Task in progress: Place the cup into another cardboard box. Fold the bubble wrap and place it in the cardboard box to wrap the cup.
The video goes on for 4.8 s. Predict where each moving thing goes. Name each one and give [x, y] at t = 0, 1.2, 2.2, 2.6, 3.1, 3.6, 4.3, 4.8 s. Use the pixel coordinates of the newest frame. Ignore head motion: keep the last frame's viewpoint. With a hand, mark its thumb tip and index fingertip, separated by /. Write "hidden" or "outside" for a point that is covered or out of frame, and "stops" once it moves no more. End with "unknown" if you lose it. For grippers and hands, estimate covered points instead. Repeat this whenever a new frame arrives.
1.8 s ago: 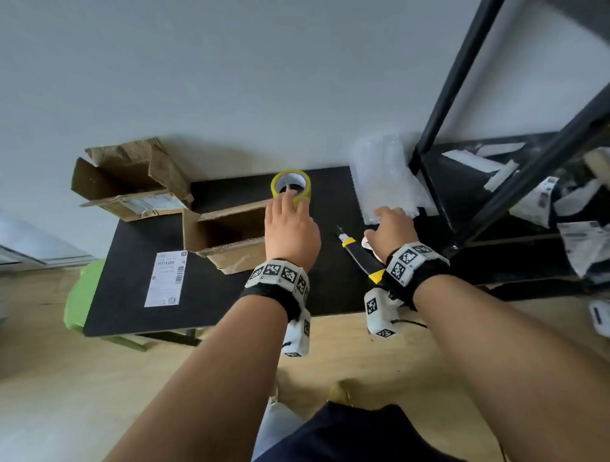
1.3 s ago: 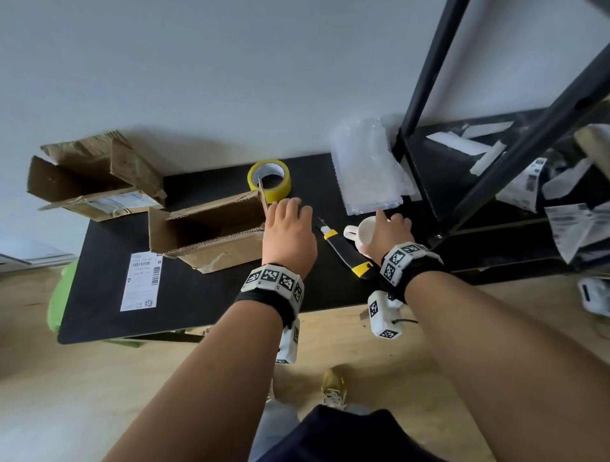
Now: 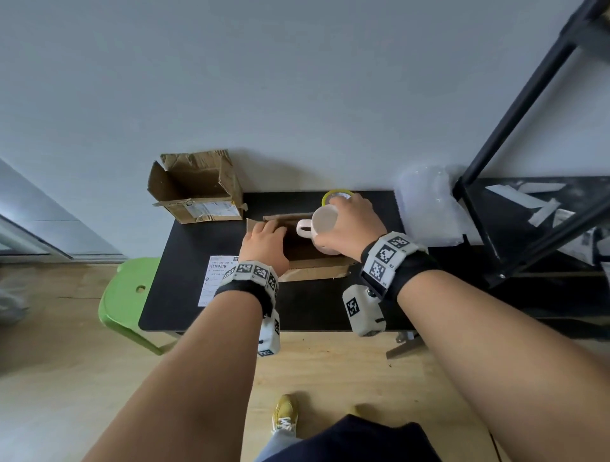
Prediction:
white cup: [322, 225] [303, 253] [304, 240] stops
plain open cardboard box: [300, 250] [310, 235] [300, 228] [298, 221] stops
bubble wrap sheet: [431, 205] [431, 205] [431, 205] [431, 205] [427, 204] [427, 205] [383, 171] [307, 182]
left hand: [283, 254]/[288, 225] [282, 252]/[278, 214] [256, 227]/[260, 214] [335, 195]/[344, 176] [410, 212]/[411, 198] [416, 216]/[414, 206] [375, 153]/[360, 140] [281, 182]/[283, 191]
right hand: [316, 239]/[330, 210] [306, 253]/[310, 238] [352, 221]/[357, 217] [418, 223]/[413, 219] [463, 213]/[464, 210] [467, 202]/[463, 199] [421, 148]/[416, 148] [351, 164]/[351, 145]

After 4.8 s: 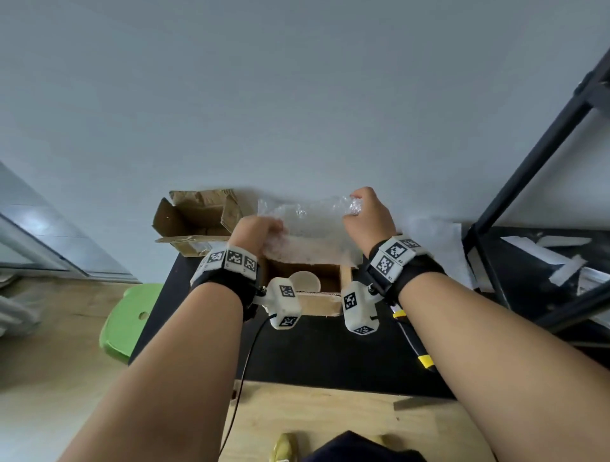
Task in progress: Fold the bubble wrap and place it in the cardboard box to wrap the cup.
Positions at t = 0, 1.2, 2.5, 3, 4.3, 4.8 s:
plain open cardboard box: [310, 284] [300, 274] [296, 274] [297, 274] [305, 273] [308, 274]
bubble wrap sheet: [308, 227] [301, 269] [301, 275] [300, 271] [318, 272] [307, 274]
left hand: [279, 229]/[280, 239] [272, 263]/[272, 247] [284, 267]/[286, 249] [284, 303]/[285, 245] [292, 283]/[289, 252] [397, 263]/[400, 246]
right hand: [351, 215]/[352, 195] [319, 279]/[320, 283] [314, 274]/[320, 270] [315, 308]/[316, 254] [337, 258]/[347, 255] [447, 270]/[450, 261]

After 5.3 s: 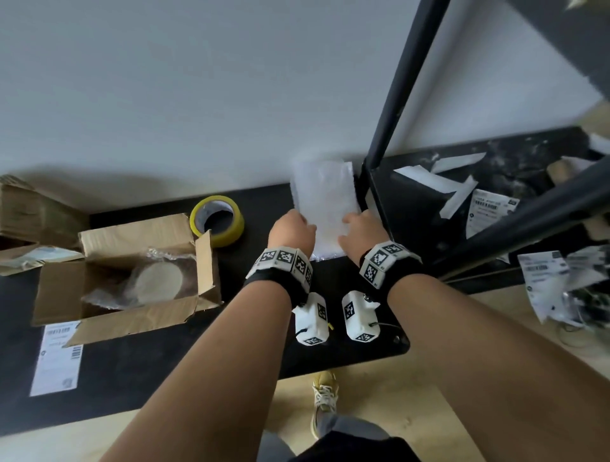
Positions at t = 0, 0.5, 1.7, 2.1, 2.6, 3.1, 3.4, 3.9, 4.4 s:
bubble wrap sheet: [325, 203] [326, 193] [153, 213] [142, 270] [154, 268] [170, 274] [175, 274] [179, 275] [174, 273]
left hand: [311, 225]/[304, 225] [290, 213]/[292, 210] [61, 218]/[50, 207] [72, 293]/[68, 276] [89, 300]/[104, 280] [120, 291]/[129, 274] [133, 284]/[139, 271] [139, 291]/[144, 285] [109, 270]/[123, 263]
right hand: [347, 233]/[346, 219] [338, 209]/[355, 199] [204, 192]/[203, 172] [176, 239]/[174, 225] [165, 281]/[169, 260] [174, 280]/[177, 268] [173, 277]/[178, 277] [180, 280]/[184, 281] [173, 263]/[177, 255]

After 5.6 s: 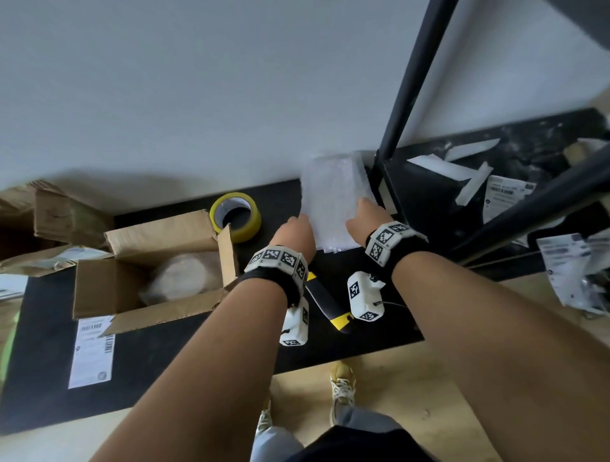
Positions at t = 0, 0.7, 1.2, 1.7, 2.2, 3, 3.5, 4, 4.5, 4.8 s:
plain open cardboard box: [157, 273] [157, 273] [157, 273] [157, 273] [157, 273] [157, 273] [157, 273] [137, 285] [158, 269] [160, 267]
bubble wrap sheet: [335, 198] [296, 174] [201, 172] [147, 230] [159, 256] [139, 221] [123, 254] [125, 282] [128, 278] [139, 279]
left hand: [301, 235]/[301, 224] [264, 194]/[259, 186] [174, 187]/[171, 180] [79, 226]/[92, 210] [121, 248]/[132, 225] [99, 238]/[122, 245] [93, 258]/[100, 247] [80, 271]/[87, 271] [106, 295]/[110, 281] [110, 299]/[114, 283]
right hand: [357, 219]/[361, 211] [333, 179]/[330, 182] [219, 167]/[231, 171] [173, 211]/[141, 207] [140, 233]/[130, 196] [157, 225]/[131, 209] [113, 246]/[99, 246] [120, 279]/[125, 276] [116, 270]/[132, 278] [134, 297]/[142, 281]

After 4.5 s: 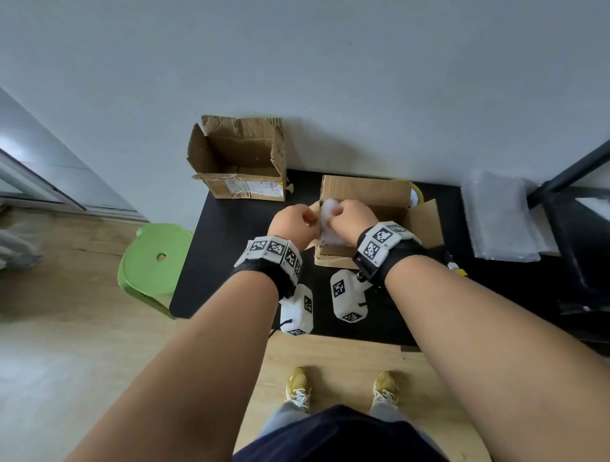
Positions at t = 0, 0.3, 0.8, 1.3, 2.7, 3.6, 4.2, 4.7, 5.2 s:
plain open cardboard box: [367, 219] [368, 219] [367, 219] [368, 219] [352, 227] stops
bubble wrap sheet: [330, 219] [329, 224] [328, 224] [326, 227] hidden [345, 231] [345, 231] hidden hidden
bubble wrap sheet: [499, 216] [499, 216] [499, 216] [499, 216] [499, 216] [500, 214] [518, 198] [518, 143] [460, 141]
left hand: [316, 226]/[315, 217] [315, 231]/[317, 220] [323, 235]/[319, 220] [322, 237]/[319, 221] [402, 188]/[409, 166] [485, 233]/[475, 233] [502, 207]/[508, 207] [502, 167]/[500, 164] [432, 148]/[444, 139]
right hand: [335, 209]/[335, 220] [331, 237]/[331, 227] [328, 229]/[333, 226] [327, 234]/[333, 236] [471, 201]/[461, 198] [546, 241]/[534, 233] [551, 212]/[554, 208] [553, 164]/[570, 162] [508, 158]/[497, 150]

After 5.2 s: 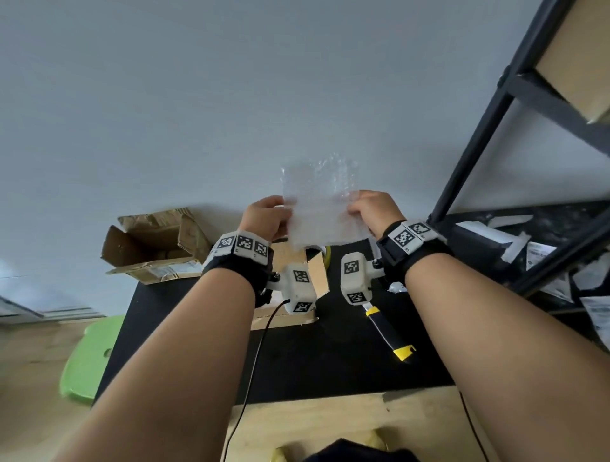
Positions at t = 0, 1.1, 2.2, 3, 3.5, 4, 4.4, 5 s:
bubble wrap sheet: [321, 203] [288, 222] [270, 253] [273, 290] [278, 288] [276, 288] [279, 289] [282, 289]
left hand: [291, 215]/[297, 206] [272, 230]/[270, 227] [259, 252]/[255, 243] [247, 292]/[256, 289] [251, 307]/[267, 292] [253, 308]/[270, 293] [255, 307]/[270, 297] [258, 306]/[273, 291]
right hand: [349, 211]/[341, 206] [294, 224]/[303, 226] [273, 247]/[283, 234] [291, 287]/[290, 283] [292, 287]/[287, 278] [299, 278]/[298, 286] [302, 286]/[302, 290] [305, 281]/[303, 285]

